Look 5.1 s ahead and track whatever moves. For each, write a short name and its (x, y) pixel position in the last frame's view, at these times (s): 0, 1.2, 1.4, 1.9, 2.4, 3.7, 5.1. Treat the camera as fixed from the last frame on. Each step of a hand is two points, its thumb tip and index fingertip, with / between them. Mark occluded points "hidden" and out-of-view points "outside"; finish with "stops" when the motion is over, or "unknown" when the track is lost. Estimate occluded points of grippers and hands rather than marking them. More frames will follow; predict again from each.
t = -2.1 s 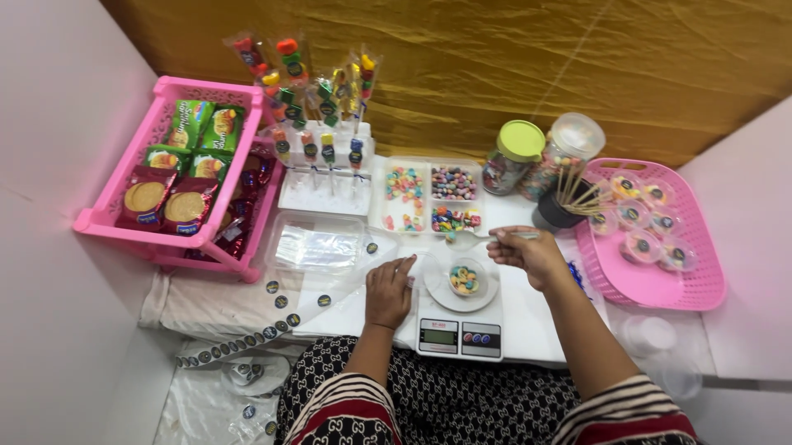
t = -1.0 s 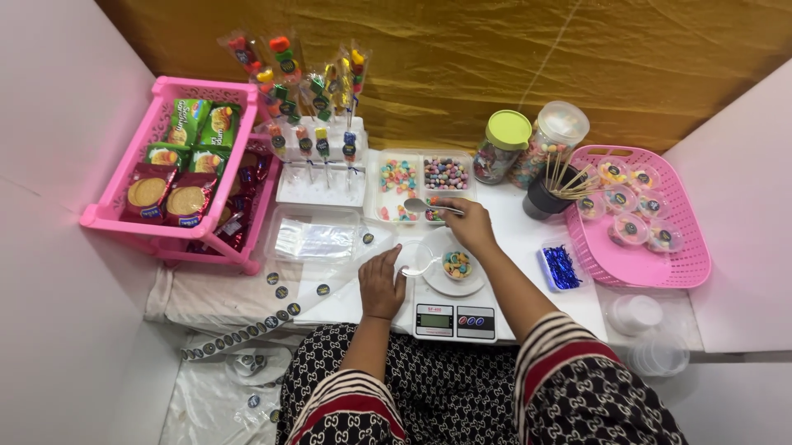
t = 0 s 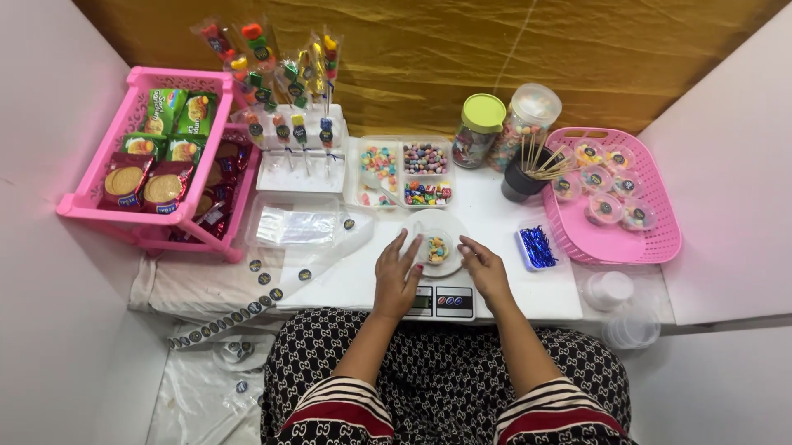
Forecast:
left hand: (420, 263)/(420, 236) (449, 261)/(430, 239) (433, 255)/(437, 247) (429, 253)/(436, 256) (426, 249)/(430, 251) (422, 268)/(409, 237) (398, 277)/(388, 250)
right hand: (464, 250)/(461, 238) (461, 240)/(445, 249) (460, 246)/(443, 253) (453, 251)/(438, 253) (447, 247)/(436, 267) (458, 238)/(463, 230) (441, 307)/(471, 258)

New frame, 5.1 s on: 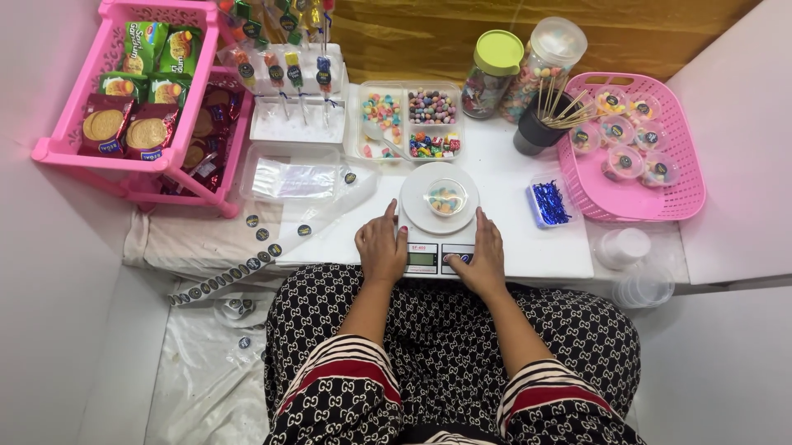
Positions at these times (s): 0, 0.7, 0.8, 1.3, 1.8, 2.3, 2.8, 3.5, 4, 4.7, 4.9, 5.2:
left hand: (404, 230)/(393, 202) (418, 253)/(395, 201) (420, 260)/(401, 203) (419, 245)/(400, 202) stops

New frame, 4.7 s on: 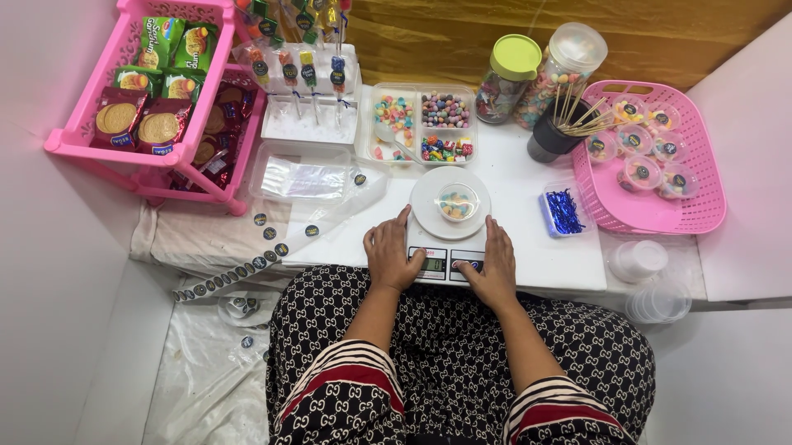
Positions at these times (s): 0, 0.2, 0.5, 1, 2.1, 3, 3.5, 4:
left hand: (420, 255)/(407, 208) (421, 254)/(407, 208) (421, 255)/(408, 209) (420, 254)/(408, 209) (418, 236)/(411, 216) (315, 234)/(310, 225) (315, 226)/(311, 227) (322, 217)/(323, 216)

